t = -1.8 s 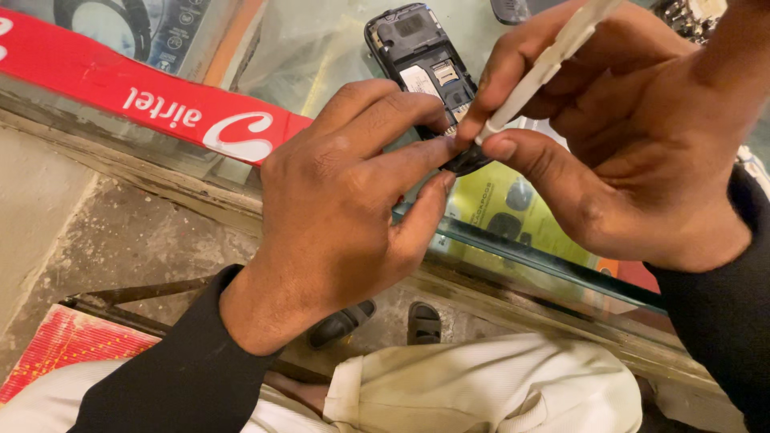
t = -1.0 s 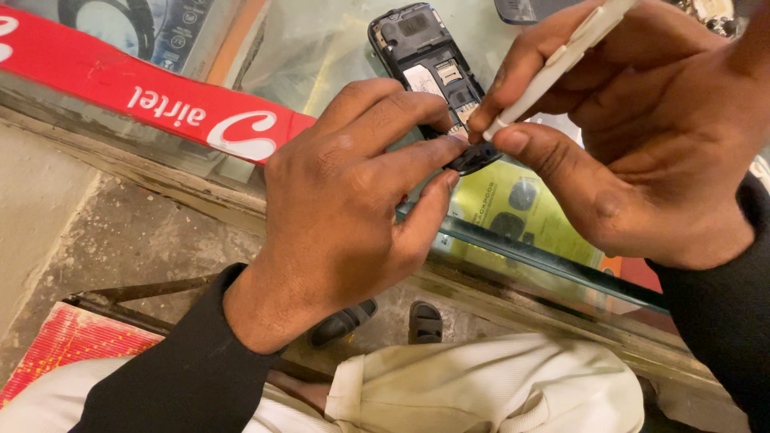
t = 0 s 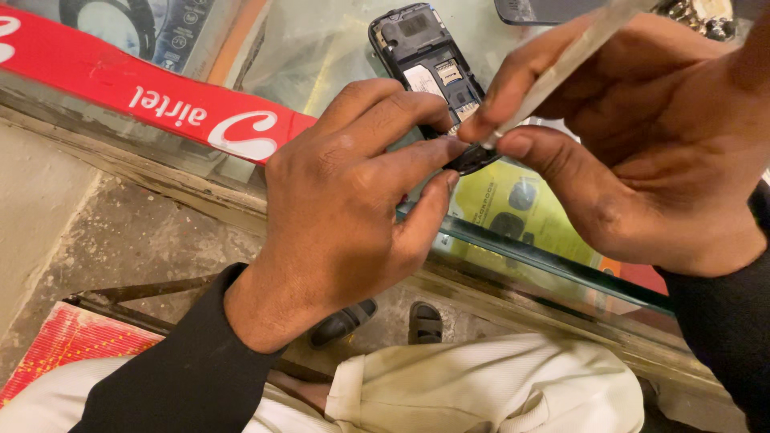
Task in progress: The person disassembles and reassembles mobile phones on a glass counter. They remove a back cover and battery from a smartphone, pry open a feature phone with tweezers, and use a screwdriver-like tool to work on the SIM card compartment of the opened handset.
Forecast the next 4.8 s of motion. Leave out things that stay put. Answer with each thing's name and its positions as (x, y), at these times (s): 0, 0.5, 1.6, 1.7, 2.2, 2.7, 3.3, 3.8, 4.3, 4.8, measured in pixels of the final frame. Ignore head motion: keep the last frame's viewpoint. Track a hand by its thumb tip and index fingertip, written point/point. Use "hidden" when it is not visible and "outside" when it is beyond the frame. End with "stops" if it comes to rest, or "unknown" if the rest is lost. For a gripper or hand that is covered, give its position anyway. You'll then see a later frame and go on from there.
white-handled screwdriver: (553, 75) (555, 76) (643, 95) (634, 98) (623, 88) (560, 73) (543, 74) (538, 75) (541, 73) (545, 74)
right hand: (498, 129)/(525, 36) (516, 132)/(530, 83) (530, 141)/(585, 83) (524, 148)/(575, 91) (513, 141)/(551, 83) (507, 128)/(526, 73) (508, 132)/(516, 74) (499, 135)/(511, 66) (494, 131)/(509, 74) (498, 122)/(532, 30)

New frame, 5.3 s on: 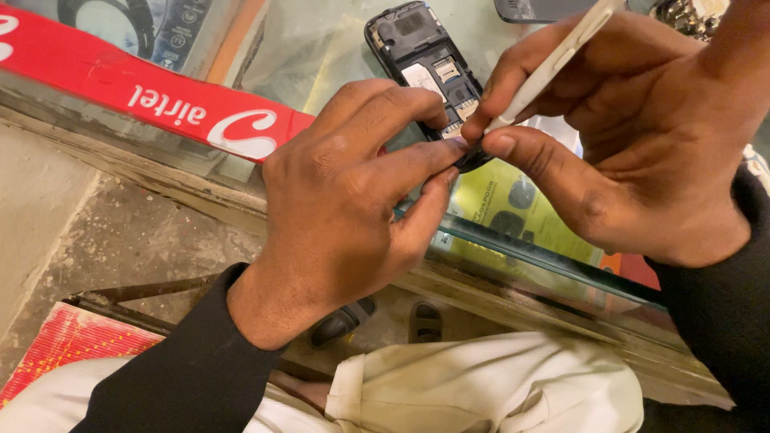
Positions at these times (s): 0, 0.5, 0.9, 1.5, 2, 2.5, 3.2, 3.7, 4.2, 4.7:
white-handled screwdriver: (545, 71) (555, 70) (546, 68) (554, 70) (582, 74) (711, 137) (563, 306) (533, 290) (520, 297) (528, 295)
left hand: (439, 173)/(451, 151) (441, 175)/(454, 149) (441, 176)/(453, 152) (439, 174)/(451, 152) (441, 174)/(454, 150) (442, 174)/(458, 150) (442, 175)/(467, 142) (444, 173)/(470, 141) (445, 172)/(469, 141) (450, 175)/(466, 148)
right hand: (496, 132)/(518, 73) (506, 126)/(504, 55) (512, 129)/(521, 69) (506, 128)/(534, 40) (511, 144)/(535, 83) (586, 188)/(650, 163) (525, 243)/(534, 219) (500, 249)/(524, 246) (490, 248)/(508, 245) (484, 236)/(512, 233)

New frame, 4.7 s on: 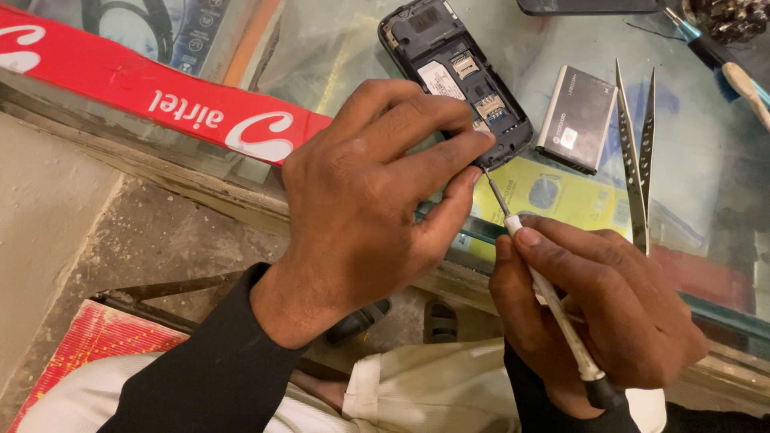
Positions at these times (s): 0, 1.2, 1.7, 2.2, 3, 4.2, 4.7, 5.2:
opened black feature phone: (455, 79) (454, 80) (455, 83) (454, 84) (454, 84) (451, 82) (452, 83) (465, 91)
white-handled screwdriver: (551, 297) (547, 297) (554, 296) (605, 308) (567, 316) hidden hidden hidden
left hand: (469, 174)/(486, 146) (467, 176)/(487, 146) (478, 178)/(495, 151) (487, 207)/(482, 194) (496, 288)/(476, 243) (498, 241)/(487, 151) (502, 241)/(488, 147) (476, 205)/(470, 153)
right hand: (504, 236)/(533, 232) (508, 239)/(532, 238) (515, 244)/(539, 247) (552, 237)/(565, 239) (529, 262)/(542, 260) unknown

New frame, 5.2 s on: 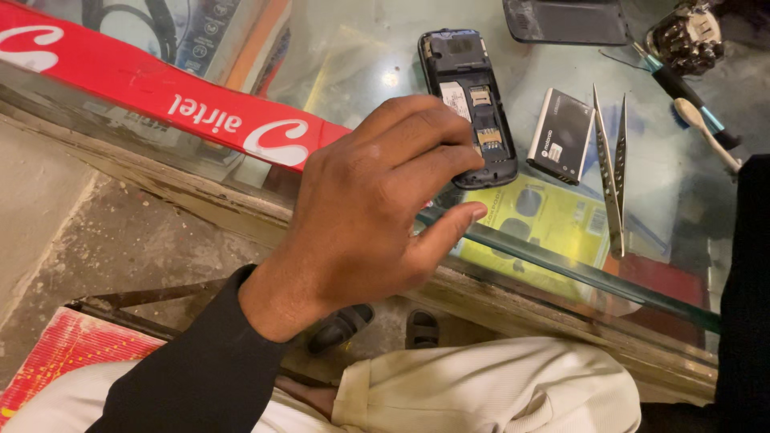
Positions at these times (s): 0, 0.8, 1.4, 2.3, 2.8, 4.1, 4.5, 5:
opened black feature phone: (468, 108) (480, 122) (466, 125) (455, 136) stops
white-handled screwdriver: hidden (624, 0) (609, 14) (535, 58) (528, 63) (506, 72) (515, 75) (516, 70)
left hand: (475, 211)/(471, 164) (426, 193)/(442, 151) (410, 178)/(419, 124) (394, 166)/(401, 82) stops
right hand: outside (583, 12)/(588, 11) (558, 47)/(575, 42) (509, 90)/outside (504, 103)/outside (500, 133)/outside (496, 123)/(536, 24) (481, 131)/outside

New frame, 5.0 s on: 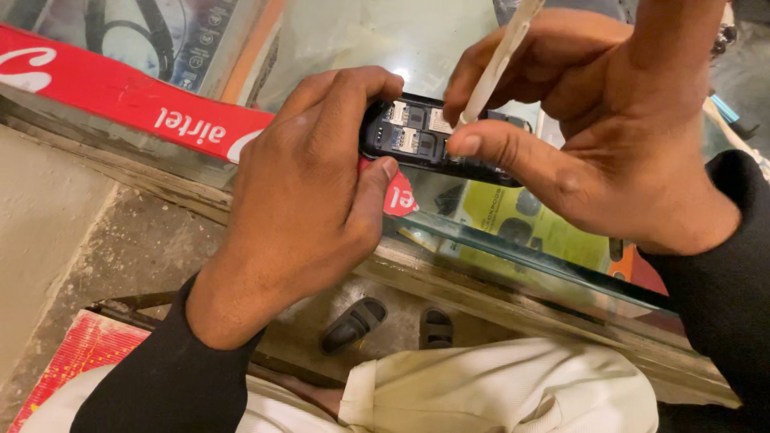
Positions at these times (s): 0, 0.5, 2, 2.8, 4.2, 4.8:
white-handled screwdriver: (497, 66) (498, 72) (553, 44) (484, 137) (499, 134) hidden
left hand: (383, 166)/(382, 85) (384, 164)/(383, 84) (399, 176)/(387, 76) (409, 186)/(401, 100) stops
right hand: (467, 131)/outside (484, 127)/(484, 68) (497, 88)/(519, 37) (540, 141)/(564, 126) (570, 116)/(528, 115) (496, 138)/(551, 125)

